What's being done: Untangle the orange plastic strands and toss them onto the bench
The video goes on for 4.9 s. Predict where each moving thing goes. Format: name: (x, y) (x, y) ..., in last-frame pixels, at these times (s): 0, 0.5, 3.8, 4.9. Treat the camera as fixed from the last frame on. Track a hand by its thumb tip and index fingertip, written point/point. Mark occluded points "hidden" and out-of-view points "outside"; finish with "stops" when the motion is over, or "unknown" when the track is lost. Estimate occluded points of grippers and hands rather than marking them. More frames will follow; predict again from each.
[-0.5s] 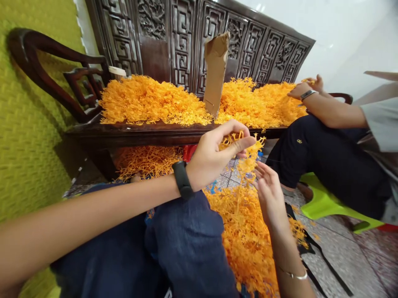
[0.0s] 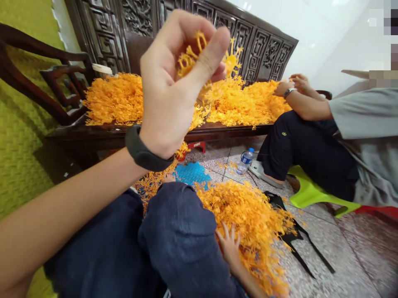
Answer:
bunch of orange plastic strands: (204, 74) (186, 103) (73, 190) (114, 196)
large tangled heap of orange plastic strands: (248, 222) (239, 196) (224, 185) (224, 185)
left hand: (226, 41)/(222, 47) (189, 71)/(182, 78) (56, 107)/(42, 124) (107, 183)/(111, 171)
right hand: (217, 244)/(214, 230) (199, 179)/(201, 172) (175, 142)/(178, 141) (176, 142)/(170, 137)

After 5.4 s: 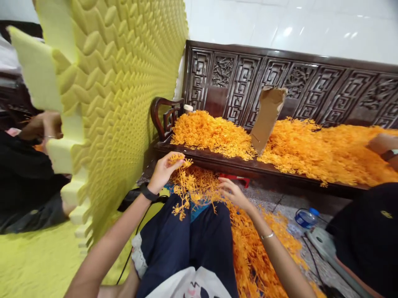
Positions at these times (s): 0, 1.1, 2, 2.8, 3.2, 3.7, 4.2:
bunch of orange plastic strands: (186, 184) hidden (204, 219) (201, 178) (199, 173) (196, 194) (194, 197)

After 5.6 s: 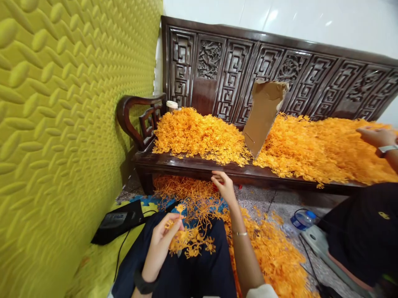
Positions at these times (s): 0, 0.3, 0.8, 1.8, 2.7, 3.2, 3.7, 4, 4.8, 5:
bunch of orange plastic strands: (188, 238) (194, 230) (200, 258) (189, 254) (194, 239) outside (211, 294) (204, 287) (191, 259) (192, 254)
left hand: (183, 222)/(183, 221) (195, 226)/(196, 226) (216, 239)/(215, 245) (189, 225)/(190, 223) (200, 226)/(201, 229) (242, 269)/(246, 287) (250, 279)/outside (209, 271)/(207, 288) (189, 233)/(191, 236) (189, 230)/(190, 231)
right hand: (213, 176)/(213, 174) (196, 217)/(193, 207) (217, 212)/(219, 227) (229, 146)/(229, 148) (205, 226)/(194, 224) (257, 256)/(247, 247) (272, 268)/(263, 252) (322, 228)/(309, 201) (217, 152)/(226, 144) (212, 151)/(218, 141)

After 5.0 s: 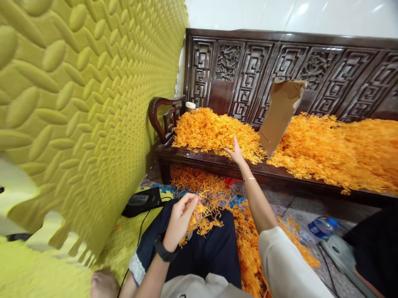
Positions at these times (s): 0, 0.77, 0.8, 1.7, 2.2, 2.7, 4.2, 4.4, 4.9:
bunch of orange plastic strands: (201, 219) (206, 217) (207, 217) (198, 229) (199, 210) (208, 209) (219, 212) (217, 214) (211, 220)
left hand: (199, 200)/(200, 204) (201, 202)/(201, 204) (202, 203)/(202, 206) (189, 207)/(190, 210) (192, 193)/(196, 184) (210, 202)/(209, 193) (227, 221)/(224, 231) (228, 225)/(228, 235) (229, 233)/(233, 246)
right hand: (224, 145)/(230, 137) (213, 208)/(211, 207) (215, 207)/(213, 207) unknown

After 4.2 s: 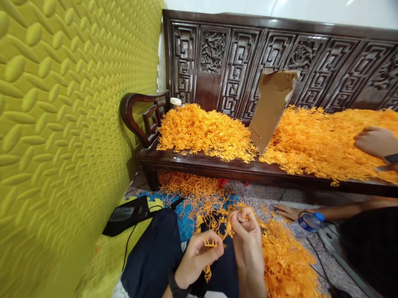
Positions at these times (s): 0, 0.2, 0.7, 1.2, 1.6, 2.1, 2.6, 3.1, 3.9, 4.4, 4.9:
bunch of orange plastic strands: (213, 233) (211, 239) (203, 252) (178, 245) (186, 244) (191, 238) (197, 238) (199, 273) (193, 228) (203, 217) (198, 216)
left hand: (223, 246)/(221, 256) (225, 252)/(226, 264) (227, 270)/(234, 283) (173, 223)/(176, 217) (172, 213)/(175, 203) (190, 224)/(195, 225) (205, 230)/(207, 244) (185, 241)/(188, 255) (207, 216)/(204, 191) (190, 226)/(185, 200) (184, 211)/(209, 207)
right hand: (233, 216)/(243, 222) (235, 219)/(246, 228) (242, 228)/(249, 246) (302, 149)/(301, 143) (221, 167)/(219, 162) (202, 221)/(202, 223) (221, 222)/(221, 225) (376, 239)/(384, 250) (208, 219)/(205, 204) (215, 208)/(214, 208) (214, 239)/(205, 237)

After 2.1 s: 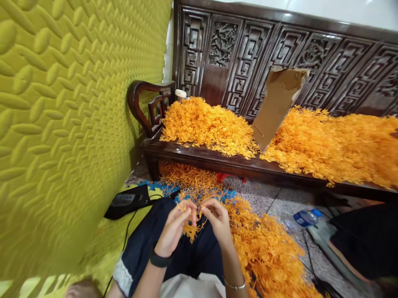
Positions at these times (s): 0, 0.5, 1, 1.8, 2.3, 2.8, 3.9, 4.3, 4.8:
bunch of orange plastic strands: (192, 222) (197, 223) (198, 253) (194, 213) (203, 204) (200, 202) (171, 199) (162, 196) (155, 188)
left hand: (191, 210)/(196, 211) (205, 215)/(206, 228) (186, 224)/(187, 237) (208, 203)/(206, 180) (192, 211)/(187, 187) (187, 197)/(209, 195) (175, 193)/(185, 195) (174, 195)/(183, 202) (161, 187)/(170, 196)
right hand: (202, 209)/(202, 210) (220, 210)/(220, 213) (363, 229)/(369, 239) (208, 206)/(205, 193) (215, 197)/(214, 197) (214, 223)/(206, 220) (186, 218)/(185, 221) (181, 235)/(181, 242) (181, 277)/(177, 283)

